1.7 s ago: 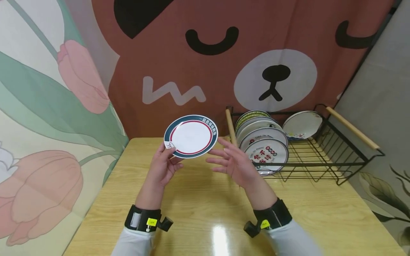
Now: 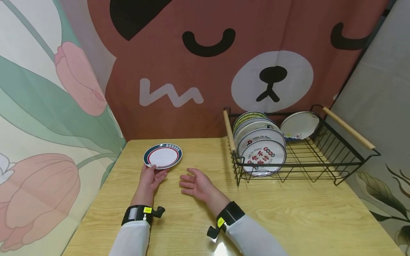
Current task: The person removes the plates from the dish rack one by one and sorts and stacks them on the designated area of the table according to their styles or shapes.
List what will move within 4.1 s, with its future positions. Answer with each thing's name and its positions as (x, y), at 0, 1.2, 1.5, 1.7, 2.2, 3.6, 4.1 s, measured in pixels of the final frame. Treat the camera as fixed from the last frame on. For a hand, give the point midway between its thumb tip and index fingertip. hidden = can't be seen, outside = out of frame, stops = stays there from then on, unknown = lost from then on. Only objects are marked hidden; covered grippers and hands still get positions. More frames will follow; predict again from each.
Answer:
left hand: (152, 163) (147, 163) (152, 153) (161, 149) (186, 149) (233, 184) (233, 185)
right hand: (190, 170) (188, 170) (187, 165) (193, 155) (214, 140) (262, 136) (261, 140)

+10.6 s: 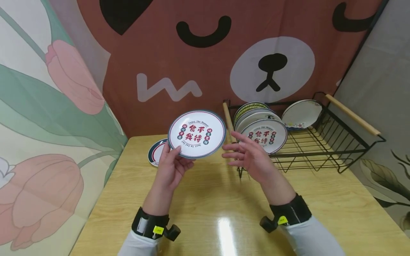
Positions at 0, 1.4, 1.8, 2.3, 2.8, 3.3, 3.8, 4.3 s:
white plate with red Chinese characters: (197, 134) (164, 144) (161, 150) (161, 152) (161, 153) (162, 153) stops
left hand: (180, 140) (153, 151) (150, 156) (150, 158) (149, 159) (151, 161) stops
right hand: (237, 136) (196, 157) (192, 166) (192, 168) stops

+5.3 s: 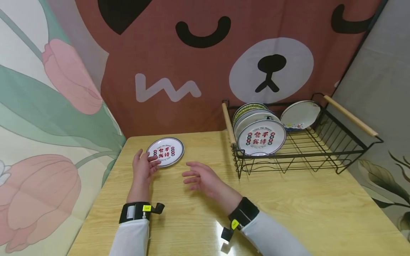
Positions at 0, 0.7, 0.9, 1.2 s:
left hand: (144, 151) (166, 141) (181, 144) (202, 152)
right hand: (189, 166) (234, 123) (249, 113) (259, 114)

